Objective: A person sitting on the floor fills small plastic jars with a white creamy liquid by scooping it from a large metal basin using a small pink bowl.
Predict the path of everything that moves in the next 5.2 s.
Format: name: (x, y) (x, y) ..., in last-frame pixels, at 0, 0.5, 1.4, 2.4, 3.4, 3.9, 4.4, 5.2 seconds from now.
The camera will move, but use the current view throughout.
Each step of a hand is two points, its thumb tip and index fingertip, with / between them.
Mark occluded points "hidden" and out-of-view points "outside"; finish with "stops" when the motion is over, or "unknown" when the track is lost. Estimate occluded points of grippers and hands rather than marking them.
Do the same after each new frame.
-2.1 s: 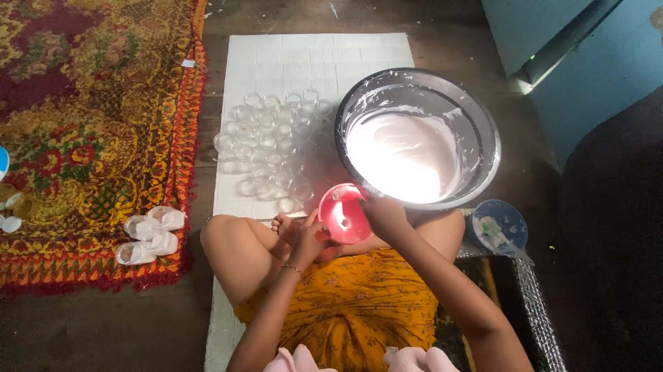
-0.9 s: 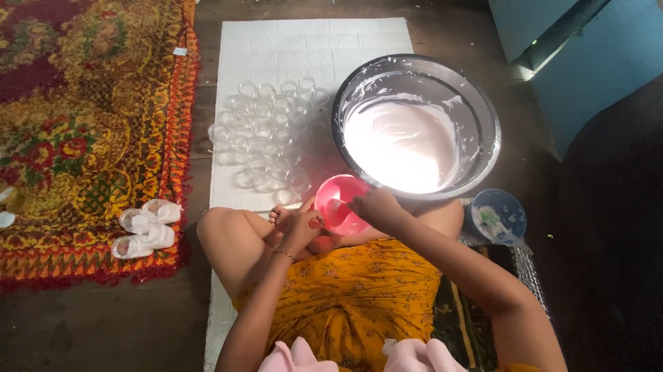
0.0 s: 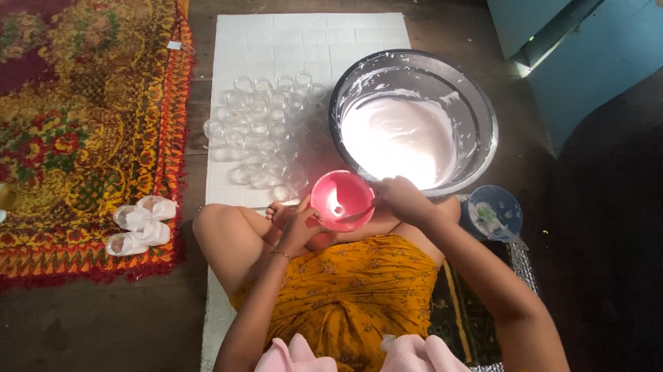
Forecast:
pink plastic spatula: (355, 215) (344, 204) (359, 211) (356, 205) (351, 198) (349, 182) (349, 194) (346, 194)
left hand: (332, 231)/(322, 220) (331, 231)/(322, 220) (343, 229)/(337, 226) (332, 223)/(327, 209) (341, 225)/(337, 222) (339, 227)/(334, 222) (352, 219)/(327, 199) (343, 226)/(336, 220)
right hand: (391, 198)/(387, 204) (368, 189)/(370, 191) (377, 227)/(377, 222) (373, 230)/(369, 213) (367, 213)/(369, 214) (369, 200)/(367, 199) (366, 224)/(364, 216) (365, 213)/(360, 211)

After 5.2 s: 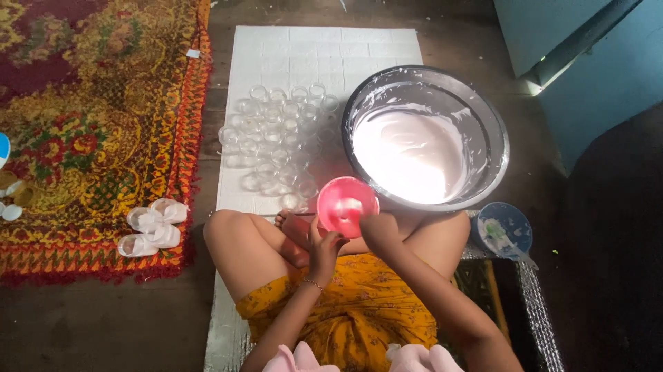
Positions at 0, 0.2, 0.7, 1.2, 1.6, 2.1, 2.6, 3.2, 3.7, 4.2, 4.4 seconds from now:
pink plastic spatula: (354, 208) (356, 205) (360, 210) (376, 207) (362, 200) (356, 198) (355, 209) (354, 205) (350, 200) (365, 192) (359, 192)
left hand: (350, 239)/(344, 233) (348, 240)/(342, 234) (340, 240)/(334, 224) (322, 217)/(322, 213) (354, 240)/(352, 235) (357, 236)/(348, 216) (356, 235)/(344, 213) (354, 240)/(341, 212) (355, 240)/(340, 212) (342, 222)/(314, 191) (335, 232)/(338, 225)
right hand: (372, 227)/(368, 225) (374, 222)/(372, 222) (382, 223)/(382, 219) (399, 230)/(395, 220) (380, 229)/(375, 210) (375, 218)/(368, 206) (375, 221)/(371, 219) (376, 209)/(374, 212) (366, 202)/(367, 208) (389, 217)/(381, 199) (379, 221)/(372, 201)

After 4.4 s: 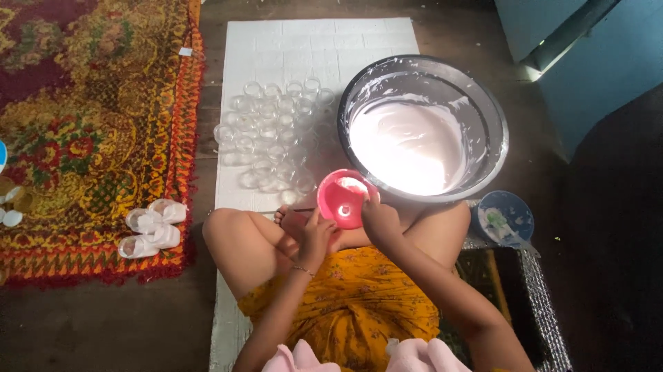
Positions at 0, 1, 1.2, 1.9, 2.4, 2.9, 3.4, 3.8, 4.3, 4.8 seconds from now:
pink plastic spatula: (355, 187) (350, 201) (352, 189) (351, 204) (354, 208) (352, 211) (356, 186) (358, 183) (352, 184) (351, 189)
left hand: (333, 228)/(336, 221) (345, 229)/(327, 204) (338, 226)/(329, 210) (339, 220)/(328, 205) (338, 230)/(336, 223) (342, 231)/(334, 215) (339, 222)/(319, 200) stops
right hand: (377, 215)/(369, 195) (372, 208)/(369, 208) (372, 200)/(371, 200) (373, 206)/(373, 212) (375, 215)/(372, 215) (376, 234)/(375, 226) (379, 215)/(371, 191) (374, 204)/(370, 192) (371, 200)/(367, 195) (373, 200)/(370, 201)

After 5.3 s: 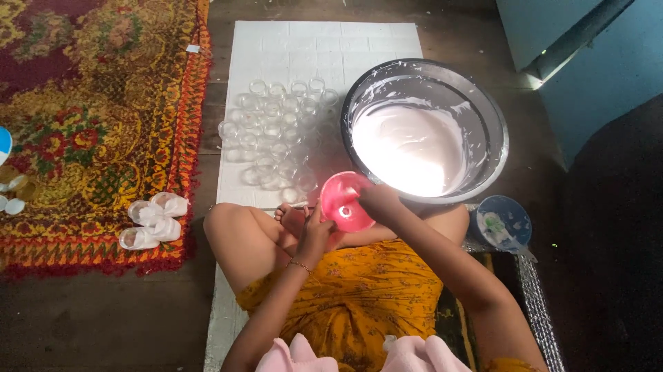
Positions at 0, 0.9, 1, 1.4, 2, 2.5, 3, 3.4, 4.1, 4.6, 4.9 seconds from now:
pink plastic spatula: (351, 193) (354, 189) (352, 206) (354, 199) (361, 192) (353, 201) (352, 209) (351, 206) (356, 192) (358, 188) (352, 209)
left hand: (336, 227)/(337, 224) (337, 228)/(326, 200) (336, 226)/(334, 222) (332, 221)/(328, 196) (343, 226)/(325, 205) (343, 231)/(342, 224) (341, 220)/(319, 194) (340, 223)/(318, 195) (342, 220)/(322, 193) (342, 225)/(327, 205) (337, 235)/(335, 226)
right hand: (371, 201)/(371, 203) (372, 209)/(367, 199) (372, 220)/(368, 218) (371, 215)/(371, 213) (378, 218)/(376, 201) (373, 224)/(371, 216) (373, 227)/(371, 221) (376, 214)/(374, 211) (380, 206)/(376, 208) (375, 208)/(371, 204) (375, 218)/(372, 219)

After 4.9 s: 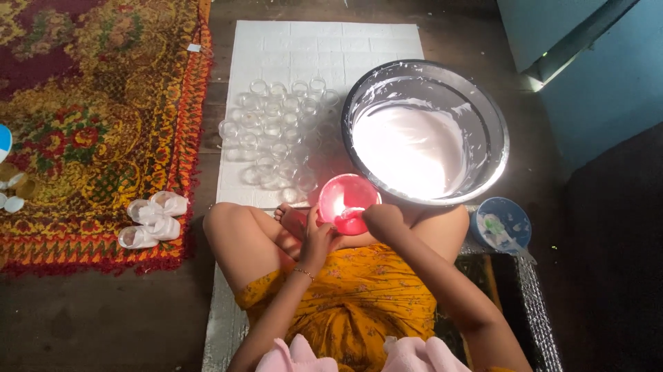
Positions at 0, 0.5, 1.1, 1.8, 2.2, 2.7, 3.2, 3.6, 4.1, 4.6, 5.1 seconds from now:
pink plastic spatula: (352, 211) (353, 211) (356, 193) (353, 207) (364, 195) (352, 188) (349, 202) (359, 195) (351, 194) (357, 163) (386, 159)
left hand: (337, 237)/(335, 228) (342, 230)/(335, 212) (338, 224)/(329, 208) (351, 227)/(326, 201) (345, 231)/(341, 231) (343, 221)/(327, 203) (337, 227)/(321, 198) (334, 220)/(331, 215) (335, 217)/(329, 211) (329, 229)/(327, 207) (279, 239)/(259, 224)
right hand: (375, 220)/(372, 220) (380, 219)/(376, 217) (377, 209)/(375, 206) (369, 225)/(367, 219) (379, 222)/(378, 207) (376, 210)/(366, 200) (371, 208)/(368, 212) (383, 210)/(380, 208) (373, 211)/(370, 206) (394, 192)/(391, 178) (410, 158)/(412, 164)

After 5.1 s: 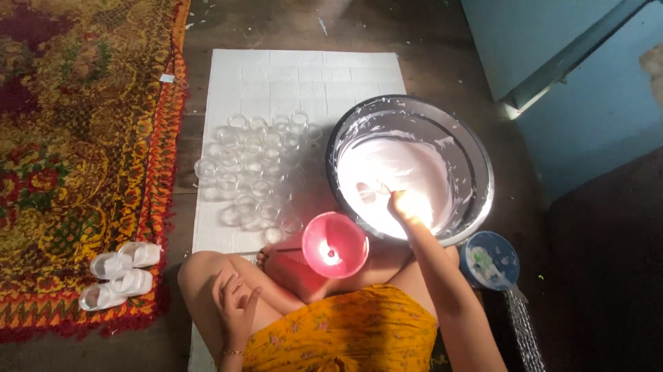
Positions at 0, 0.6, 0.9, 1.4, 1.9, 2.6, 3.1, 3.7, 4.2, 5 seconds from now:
pink plastic spatula: (373, 191) (360, 204) (365, 202) (371, 195) (349, 245) (349, 255) (347, 254) (345, 242) (350, 240) (345, 236)
left hand: (261, 292)/(238, 276) (261, 290)/(239, 274) (261, 291)/(239, 273) (262, 290)/(244, 275) (263, 289)/(243, 276) (267, 289)/(248, 277) (317, 285)/(307, 263) (324, 271)/(323, 266) stops
right hand: (397, 191)/(400, 196) (371, 213)/(378, 211) (378, 214)/(380, 215) (391, 214)/(388, 223) (371, 274)/(367, 263) (365, 287)/(365, 269) (365, 281)/(362, 264) (369, 262)/(368, 260) (372, 265)/(366, 254) (370, 255)/(364, 247)

